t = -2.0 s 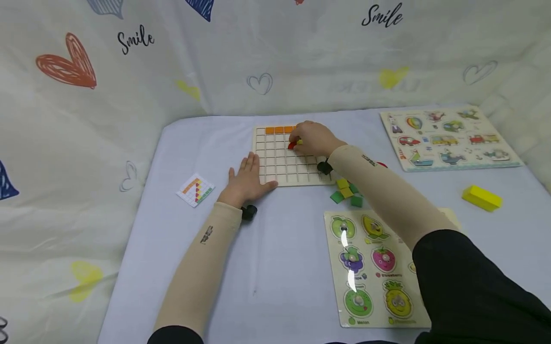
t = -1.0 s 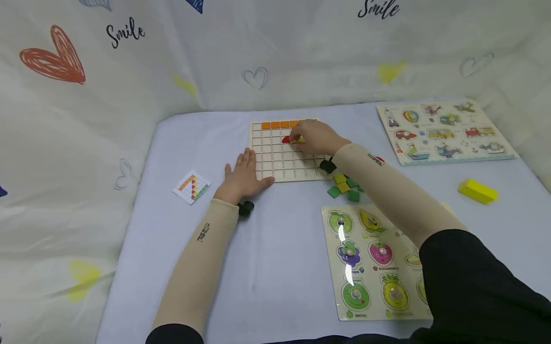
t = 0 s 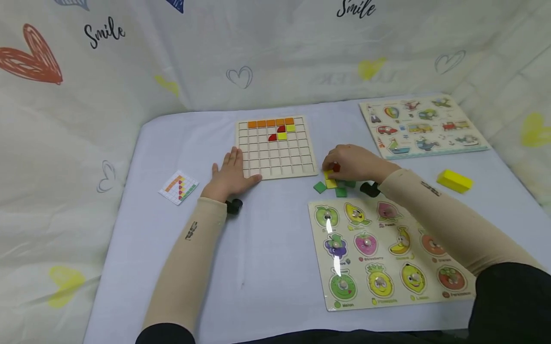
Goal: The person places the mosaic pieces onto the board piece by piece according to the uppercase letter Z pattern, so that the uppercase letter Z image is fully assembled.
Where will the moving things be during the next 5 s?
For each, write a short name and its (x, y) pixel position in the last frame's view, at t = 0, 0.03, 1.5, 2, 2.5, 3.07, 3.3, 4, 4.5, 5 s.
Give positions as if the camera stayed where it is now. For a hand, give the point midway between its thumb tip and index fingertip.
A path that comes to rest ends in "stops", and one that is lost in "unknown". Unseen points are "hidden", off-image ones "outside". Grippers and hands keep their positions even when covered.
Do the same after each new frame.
yellow square mosaic piece: (328, 175) (328, 175) (278, 147) (271, 145) stops
red quarter-circle mosaic piece: (336, 167) (336, 167) (336, 167) (336, 167) (336, 167) (336, 167) (341, 165) (331, 159) (291, 147) (263, 147)
right hand: (333, 175) (334, 174) (285, 147) (277, 145) (290, 143) (341, 159) (346, 163) (338, 162) (298, 150) (270, 147)

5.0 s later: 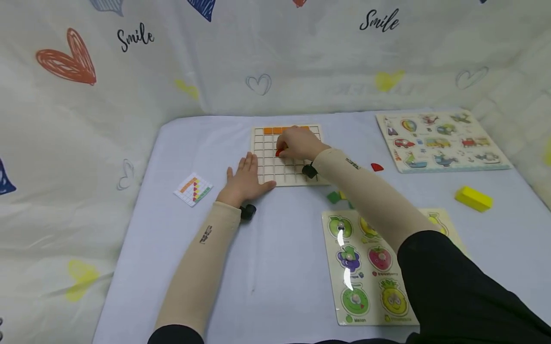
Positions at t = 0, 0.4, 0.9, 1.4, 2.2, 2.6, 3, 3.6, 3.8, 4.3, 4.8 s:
yellow square mosaic piece: (343, 195) (343, 195) (343, 195) (343, 195) (340, 183) (307, 170) (284, 160) stops
right hand: (286, 153) (283, 154) (307, 164) (347, 187) (348, 186) (314, 172) (291, 162) (284, 161) (285, 161) (299, 161) (357, 159)

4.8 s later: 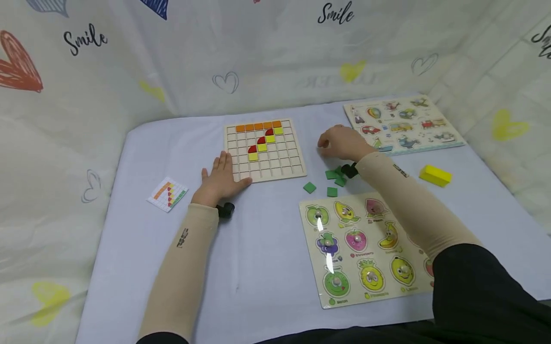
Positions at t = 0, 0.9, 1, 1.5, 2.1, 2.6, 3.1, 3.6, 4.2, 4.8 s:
red quarter-circle mosaic piece: (345, 154) (344, 152) (334, 151) (281, 156) (242, 158) stops
green square mosaic piece: (310, 187) (310, 187) (310, 187) (310, 187) (310, 187) (310, 187) (310, 187) (310, 188) (288, 176) (248, 166)
right hand: (327, 149) (352, 153) (342, 152) (289, 157) (250, 159) (248, 158) (289, 173) (317, 190) (296, 177) (255, 166)

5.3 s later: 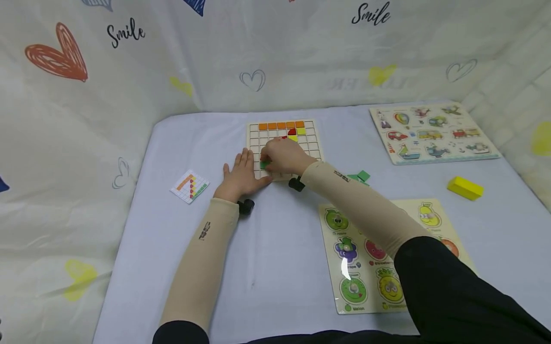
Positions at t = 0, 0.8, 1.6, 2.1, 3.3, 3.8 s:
green square mosaic piece: hidden hidden (355, 177) (340, 174) (275, 162) (276, 163)
right hand: (271, 166) (314, 172) (360, 182) (346, 176) (280, 165) (305, 164)

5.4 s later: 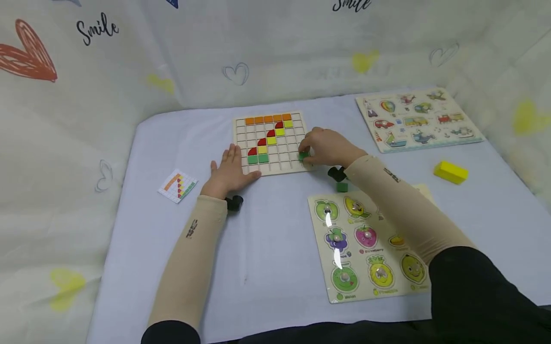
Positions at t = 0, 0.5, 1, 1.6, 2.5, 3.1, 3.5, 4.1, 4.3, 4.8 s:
green square mosaic piece: (303, 156) (273, 157) stops
green square mosaic piece: hidden hidden hidden hidden (350, 176) (308, 161) (285, 157) stops
right hand: (310, 158) (278, 158) (283, 158) (331, 174) (359, 178) (317, 162) (291, 158) (297, 158) (312, 163) (346, 185)

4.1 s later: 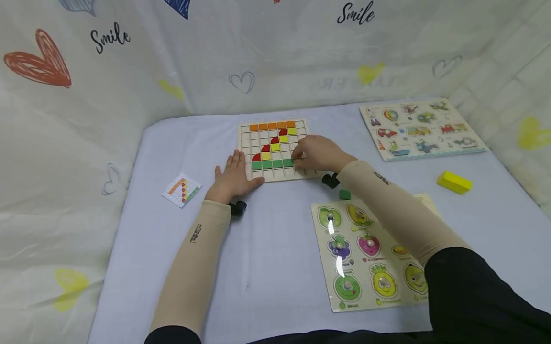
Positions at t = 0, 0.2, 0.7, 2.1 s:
green square mosaic piece: (345, 195) (345, 195) (348, 194) (331, 170)
right hand: (301, 164) (315, 170) (349, 192) (338, 173)

